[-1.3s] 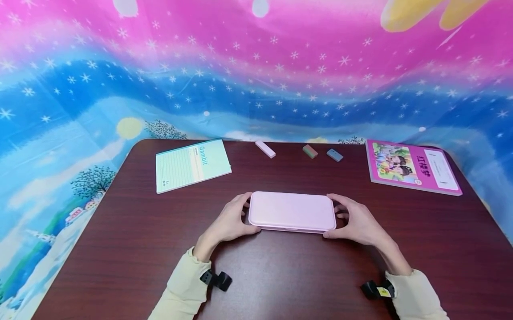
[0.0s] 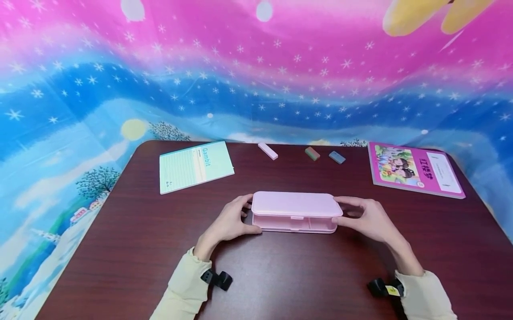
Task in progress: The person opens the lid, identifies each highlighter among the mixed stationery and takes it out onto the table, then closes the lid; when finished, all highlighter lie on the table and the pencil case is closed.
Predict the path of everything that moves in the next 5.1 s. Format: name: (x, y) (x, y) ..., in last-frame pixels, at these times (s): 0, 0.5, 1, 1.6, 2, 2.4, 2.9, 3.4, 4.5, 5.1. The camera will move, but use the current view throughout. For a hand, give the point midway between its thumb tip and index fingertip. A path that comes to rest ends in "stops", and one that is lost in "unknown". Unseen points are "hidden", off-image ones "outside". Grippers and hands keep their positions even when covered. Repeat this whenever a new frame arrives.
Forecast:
pink pencil case: (295, 212) (295, 212) (294, 210) (294, 203) (294, 198) stops
right hand: (329, 209) (329, 204) (332, 192) (330, 184) (326, 185) (326, 185) (326, 187) (329, 180) (300, 205) (301, 207)

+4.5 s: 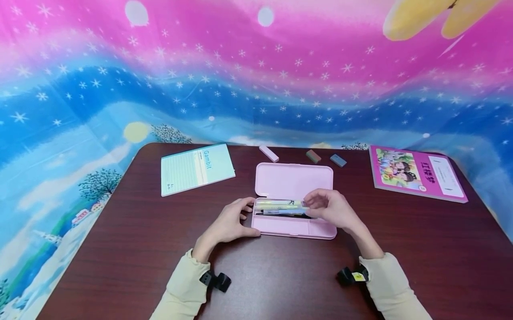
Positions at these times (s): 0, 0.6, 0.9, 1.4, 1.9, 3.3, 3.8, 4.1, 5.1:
blue highlighter: (286, 212) (286, 212) (286, 211) (287, 212) (292, 211) (341, 195) (361, 193) (360, 195) (356, 198)
right hand: (301, 208) (302, 210) (302, 210) (303, 209) (307, 209) (357, 195) (381, 193) (381, 195) (372, 197)

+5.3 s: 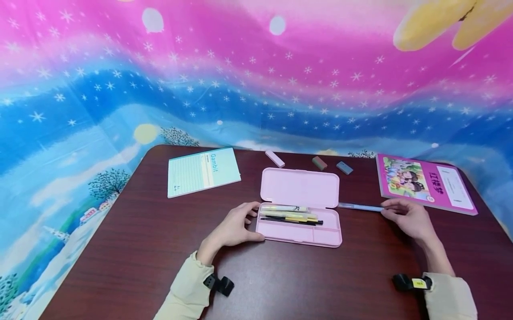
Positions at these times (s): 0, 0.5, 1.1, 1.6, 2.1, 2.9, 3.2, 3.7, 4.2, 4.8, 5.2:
right hand: (378, 207) (377, 208) (377, 207) (370, 192) (326, 191) (299, 213) (299, 216) (298, 217) (302, 211) (307, 206) (308, 206)

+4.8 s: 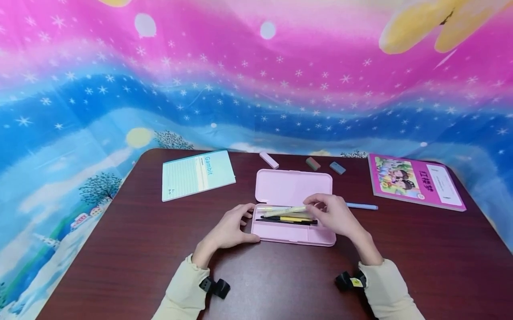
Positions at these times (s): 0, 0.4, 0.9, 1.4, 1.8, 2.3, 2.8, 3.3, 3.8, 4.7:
pale yellow highlighter: (285, 211) (288, 210) (299, 200) (308, 195) (321, 196) (343, 201) (360, 206) (356, 210) stops
right hand: (301, 206) (302, 206) (315, 195) (327, 192) (342, 194) (367, 200) (381, 206) (377, 211) (375, 213) (372, 215)

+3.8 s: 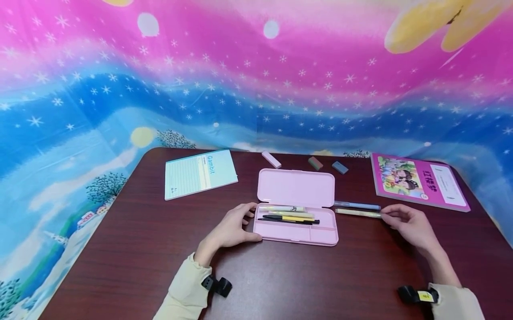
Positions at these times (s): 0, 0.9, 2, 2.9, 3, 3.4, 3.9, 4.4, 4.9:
right hand: (378, 213) (375, 215) (379, 210) (333, 194) (327, 195) (304, 199) (295, 207) (294, 211) (294, 215)

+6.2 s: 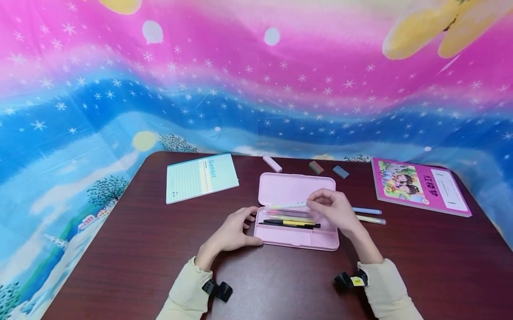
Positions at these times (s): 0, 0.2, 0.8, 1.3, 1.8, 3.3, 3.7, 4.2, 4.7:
white and green highlighter: (288, 206) (291, 203) (301, 205) (331, 209) (352, 214) (364, 222) stops
right hand: (303, 203) (307, 200) (318, 201) (350, 206) (369, 213) (382, 222) stops

